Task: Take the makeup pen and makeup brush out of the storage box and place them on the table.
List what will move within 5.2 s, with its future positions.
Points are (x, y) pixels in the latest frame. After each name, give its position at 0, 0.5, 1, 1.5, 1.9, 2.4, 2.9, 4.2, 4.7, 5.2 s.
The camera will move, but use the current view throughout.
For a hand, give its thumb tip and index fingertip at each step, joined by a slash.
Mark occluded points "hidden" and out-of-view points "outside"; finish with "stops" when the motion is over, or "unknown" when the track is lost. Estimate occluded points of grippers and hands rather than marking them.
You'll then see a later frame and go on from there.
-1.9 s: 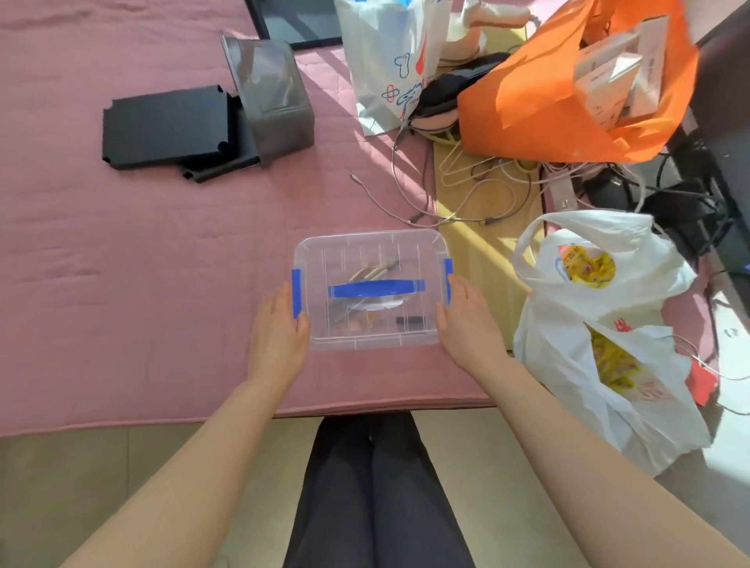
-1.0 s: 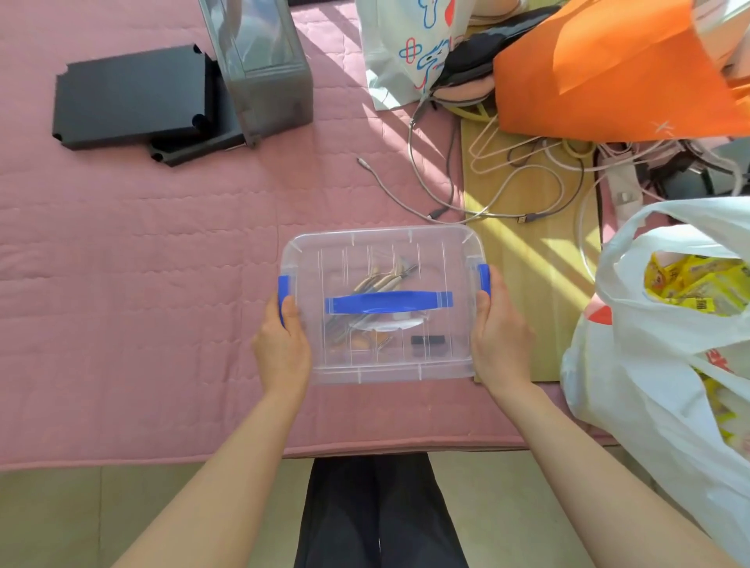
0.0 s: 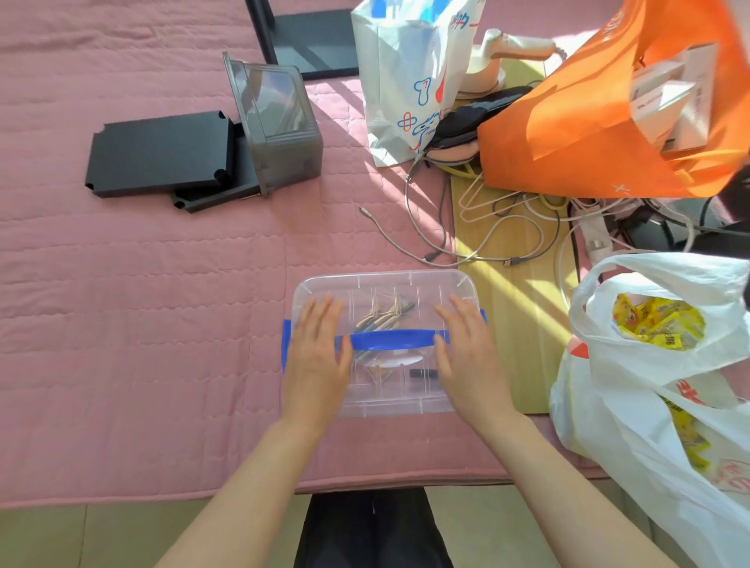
clear plastic lid with blue handle: (387, 340) (387, 341) (390, 330) (384, 241) (376, 201) (377, 228) (381, 247) stops
left hand: (341, 336)/(335, 301) (374, 355)/(379, 321) (378, 342)/(382, 314) (370, 253)/(373, 234) (367, 206)/(366, 192) (360, 227)/(369, 218) (361, 243)/(368, 229) (381, 359)/(388, 350) stops
right hand: (441, 337)/(439, 307) (407, 368)/(401, 328) (417, 356)/(407, 323) (410, 258)/(400, 232) (393, 204)/(388, 190) (395, 233)/(389, 226) (409, 244)/(399, 232) (409, 348)/(408, 327) (429, 345)/(420, 321) (403, 333)/(404, 327)

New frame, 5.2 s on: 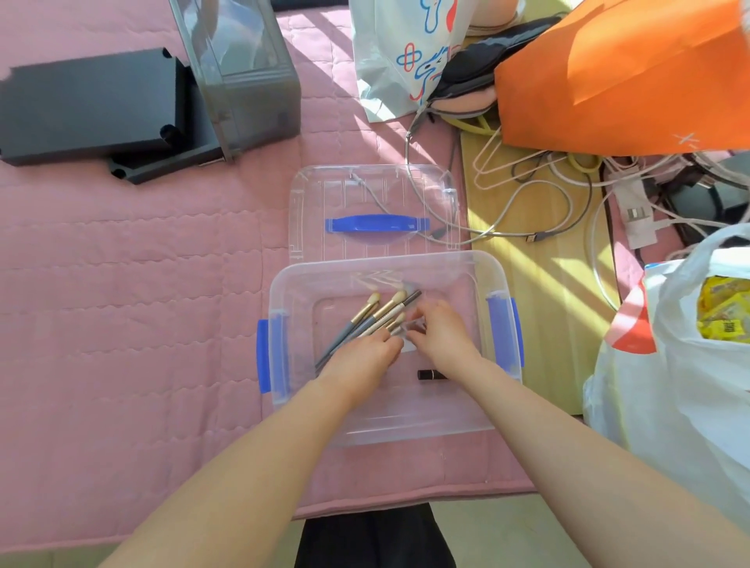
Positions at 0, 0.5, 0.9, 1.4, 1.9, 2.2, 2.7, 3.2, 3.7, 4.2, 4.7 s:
white makeup pen with dark cap: (393, 313) (393, 313) (393, 313) (393, 313) (392, 313) (394, 316) (390, 312) (371, 345) hidden hidden hidden
slim gray makeup pen: (374, 335) (374, 335) (374, 335) (374, 335) (384, 345) (389, 351) (399, 362) (470, 380) hidden hidden hidden
black lipstick tube: (432, 375) (432, 375) (432, 375) (420, 374) (393, 344) (405, 346) (428, 349) (514, 459) hidden hidden hidden
pink eyeshadow in clear square case: (415, 327) (428, 336) hidden hidden hidden hidden hidden hidden hidden hidden hidden
left hand: (380, 358)/(390, 355) (359, 335)/(371, 323) (361, 341)/(358, 345) (356, 319)/(359, 322) (367, 320)/(367, 320) (365, 328)/(364, 327) (363, 328)/(361, 329) (369, 409)/(373, 374) unknown
right hand: (409, 327)/(409, 319) (412, 321)/(408, 318) (422, 342)/(412, 340) (428, 360)/(419, 351) (392, 340)/(387, 335) (389, 338)/(384, 334) (420, 362)/(426, 359) (461, 441)/(443, 410) unknown

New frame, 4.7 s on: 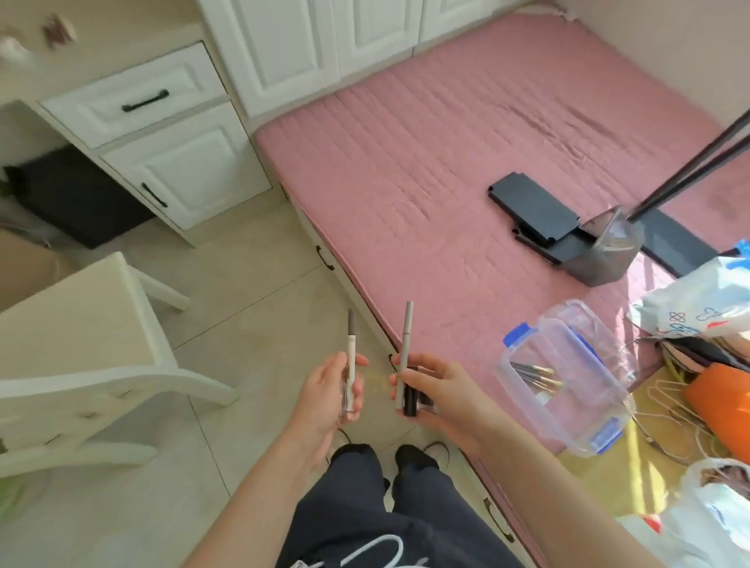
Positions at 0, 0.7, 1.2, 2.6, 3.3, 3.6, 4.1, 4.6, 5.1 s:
white makeup pen with dark cap: (350, 357) (178, 325) (179, 232) (66, 56) (93, 21) (92, 26) (87, 27) (83, 32) (83, 32)
slim gray makeup pen: (404, 354) (234, 296) (216, 205) (101, 36) (109, 9) (99, 10) (93, 20) (84, 26) (84, 26)
black lipstick tube: (410, 394) (245, 326) (232, 224) (107, 43) (115, 9) (106, 9) (99, 18) (101, 18) (86, 22)
left hand: (346, 354)/(368, 366) (173, 323)/(194, 326) (171, 228)/(190, 230) (59, 45)/(66, 53) (87, 11)/(92, 18) (86, 14)/(89, 23) (79, 16)/(72, 22) (70, 8)/(68, 16) outside
right hand: (401, 373)/(391, 363) (236, 313)/(228, 307) (219, 218)/(212, 215) (98, 42)/(96, 43) (104, 9)/(106, 13) (101, 13)/(96, 8) (93, 18)/(92, 21) (94, 18)/(93, 19) (97, 8)/(102, 12)

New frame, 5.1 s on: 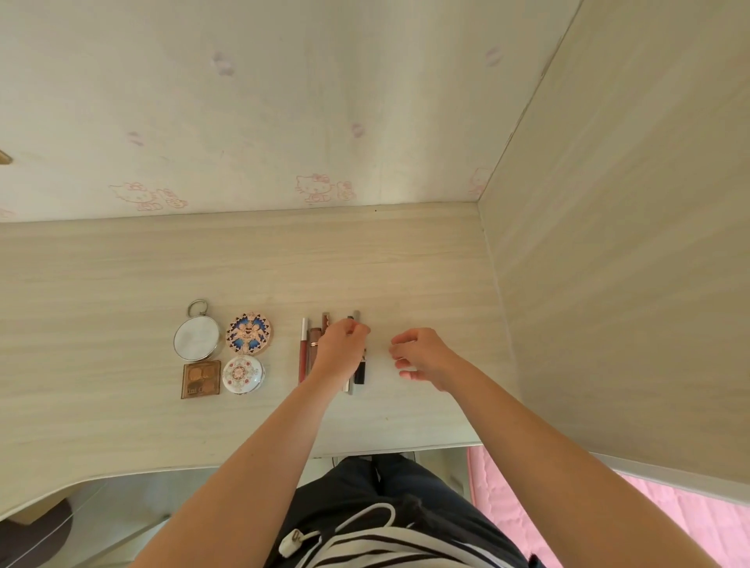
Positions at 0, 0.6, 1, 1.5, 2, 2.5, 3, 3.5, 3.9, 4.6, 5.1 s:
pink eyeshadow in clear square case: hidden (415, 363) (402, 365) (394, 362) (390, 361) (390, 361) (390, 361) (390, 361) hidden hidden hidden
left hand: (360, 326)/(371, 329) (389, 330)/(391, 316) (391, 327)/(399, 320) (386, 327)/(389, 315) (370, 337)/(376, 320) (359, 395)/(373, 361) (412, 513)/(445, 481) outside outside outside unknown
right hand: (389, 351)/(391, 345) (412, 367)/(415, 350) (403, 369)/(406, 352) (396, 357)/(406, 342) (425, 373)/(423, 360) (404, 426)/(422, 398) outside/(482, 557) outside outside outside unknown

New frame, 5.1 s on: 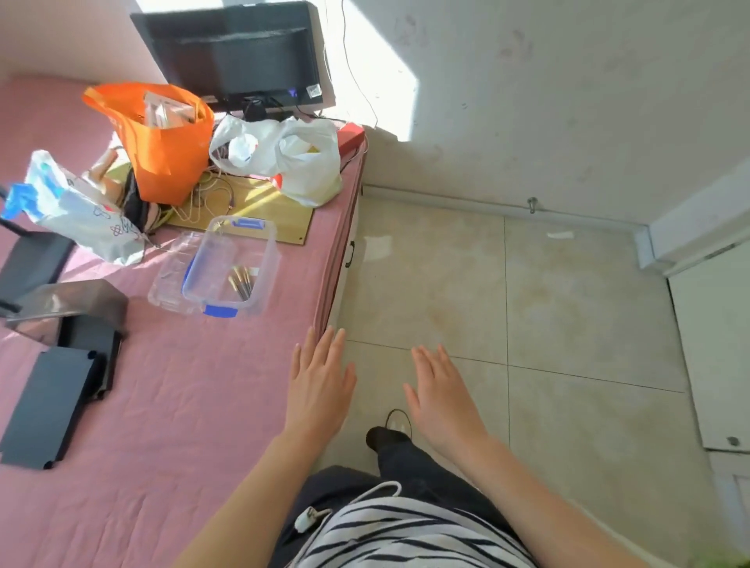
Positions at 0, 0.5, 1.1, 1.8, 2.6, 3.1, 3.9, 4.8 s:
left hand: (348, 361)/(337, 325) (355, 274)/(342, 246) (292, 199)/(275, 175) (266, 202)/(234, 198) (240, 269)/(223, 272) (233, 290)/(234, 292) (234, 292)/(230, 296) (238, 297)/(239, 300)
right hand: (406, 377)/(417, 341) (412, 264)/(417, 235) (335, 178)/(330, 157) (285, 170)/(260, 155) (245, 254)/(230, 246) (249, 272)/(252, 273) (249, 270)/(255, 267) (236, 266)/(250, 269)

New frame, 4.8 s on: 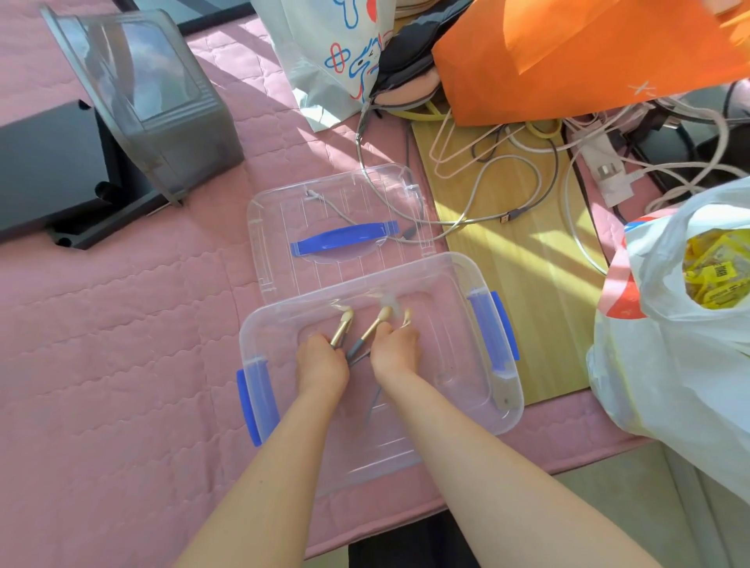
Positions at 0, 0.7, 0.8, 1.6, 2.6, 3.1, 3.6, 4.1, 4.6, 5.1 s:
pair of gray-handled makeup brushes: (336, 338) (342, 338) (345, 339) (416, 470) hidden hidden hidden hidden hidden hidden
bunch of three gray-handled makeup brushes: (377, 341) (376, 335) (380, 333) (538, 489) hidden hidden hidden hidden hidden hidden
left hand: (334, 349)/(332, 352) (338, 350)/(337, 354) (341, 351)/(340, 354) (441, 495)/(450, 475) unknown
right hand: (390, 314)/(401, 329) (368, 332)/(372, 338) (373, 333)/(380, 336) (524, 462)/(497, 484) unknown

